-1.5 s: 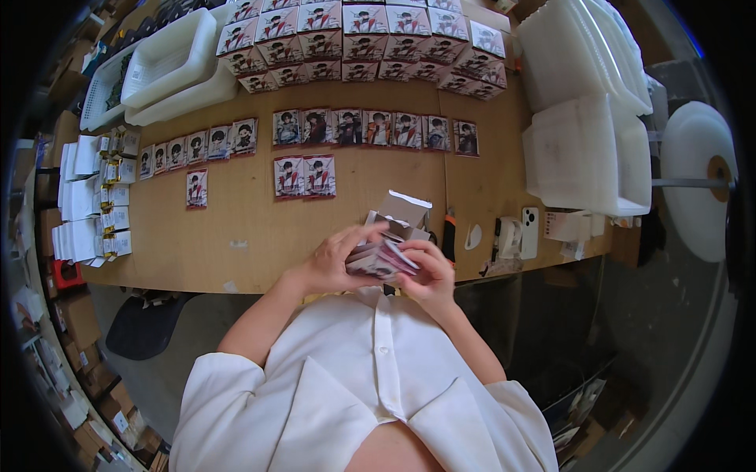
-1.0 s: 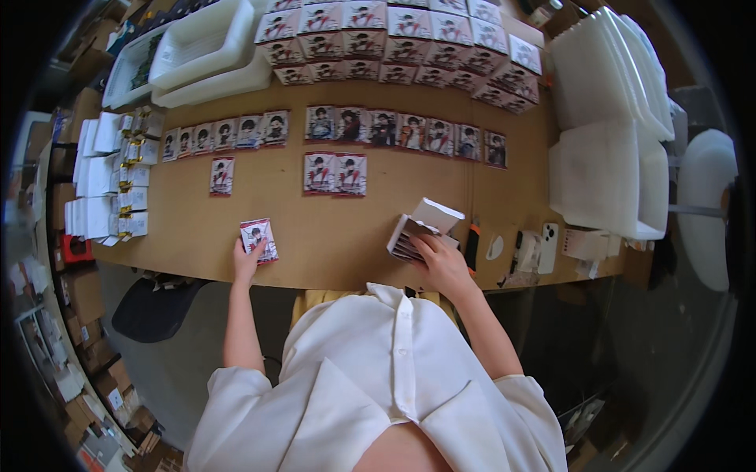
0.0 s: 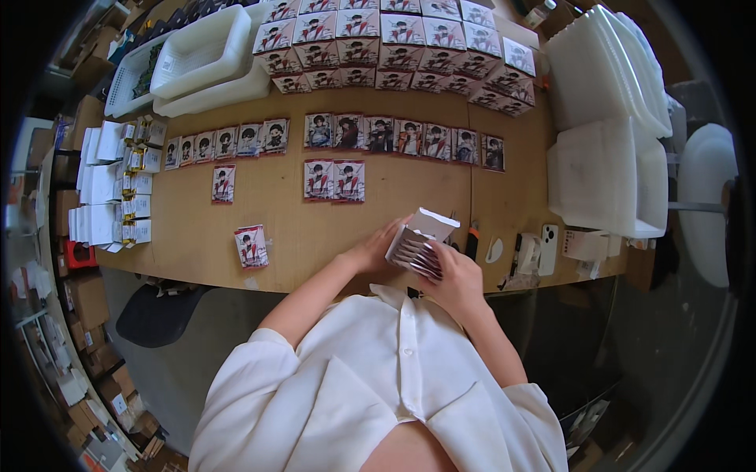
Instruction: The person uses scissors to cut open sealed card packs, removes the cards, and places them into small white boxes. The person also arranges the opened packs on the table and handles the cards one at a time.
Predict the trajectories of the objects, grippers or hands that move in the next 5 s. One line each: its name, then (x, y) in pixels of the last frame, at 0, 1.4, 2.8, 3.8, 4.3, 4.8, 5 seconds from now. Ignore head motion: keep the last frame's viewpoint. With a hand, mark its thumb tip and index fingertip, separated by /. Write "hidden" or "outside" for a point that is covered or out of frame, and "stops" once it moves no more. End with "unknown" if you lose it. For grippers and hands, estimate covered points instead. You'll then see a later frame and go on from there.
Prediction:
first printed card display box: (418, 243) (425, 252) (579, 301) (614, 235) stops
stack of sealed card packs: (417, 254) (271, 251) (261, 252) stops
small white box: hidden hidden (596, 271) (583, 265) (600, 272) (614, 255) (614, 255)
left hand: (403, 264)/(407, 215) (255, 249)/(236, 238) (512, 289)/(518, 269) (502, 281)/(505, 262) (501, 282)/(504, 263) (496, 281)/(500, 261) (503, 282)/(504, 262)
right hand: (425, 275)/(433, 244) (271, 255)/(293, 235) (554, 301)/(565, 301) (579, 265)/(592, 264) (590, 271)/(603, 275) (595, 264)/(602, 271) (582, 261)/(579, 257)

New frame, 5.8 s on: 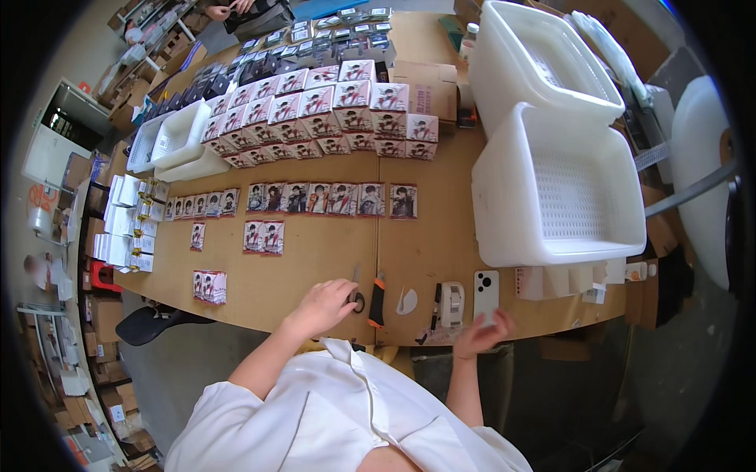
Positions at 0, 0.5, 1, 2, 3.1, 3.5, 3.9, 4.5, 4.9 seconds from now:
second printed card display box: (422, 131) (407, 107) (383, 194) (314, 299) (314, 298) (323, 302) (323, 297) (331, 289) (327, 296)
stack of sealed card packs: hidden hidden hidden hidden (294, 297) (304, 303) (305, 297) stops
left hand: (354, 306)/(355, 287) (283, 295)/(284, 278) (282, 296)/(274, 264) (297, 306)/(298, 286) (282, 287)/(287, 289) (283, 295)/(289, 285) (308, 311)/(310, 271) (307, 310)/(311, 277) (290, 304)/(275, 261)
right hand: (483, 314)/(495, 314) (415, 125)/(411, 76) (362, 203)/(371, 168) (303, 309)/(315, 283) (294, 313)/(295, 306) (325, 322)/(321, 316) (305, 312)/(304, 288) (316, 309)/(310, 287) (325, 305)/(328, 289)

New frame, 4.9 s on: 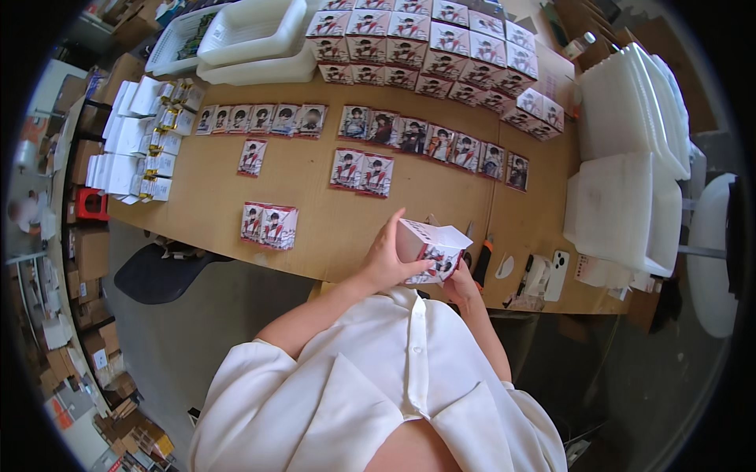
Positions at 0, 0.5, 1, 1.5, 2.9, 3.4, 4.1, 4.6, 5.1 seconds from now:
second printed card display box: (428, 250) (422, 260) (348, 250) (189, 216) hidden (198, 201) (302, 205) (549, 287) (600, 306)
stack of sealed card packs: (420, 249) (413, 253) (406, 257) (331, 237) (311, 240) (313, 231) stops
left hand: (426, 263)/(402, 208) (422, 276)/(398, 216) (339, 252)/(318, 208) (159, 246)/(173, 215) unknown
right hand: (439, 263)/(435, 244) (445, 277)/(424, 247) (410, 259)/(396, 238) (334, 252)/(344, 215) (317, 250)/(320, 215) (345, 252)/(345, 224) (343, 257)/(369, 190) (520, 306)/(540, 295) (588, 310)/(602, 313)

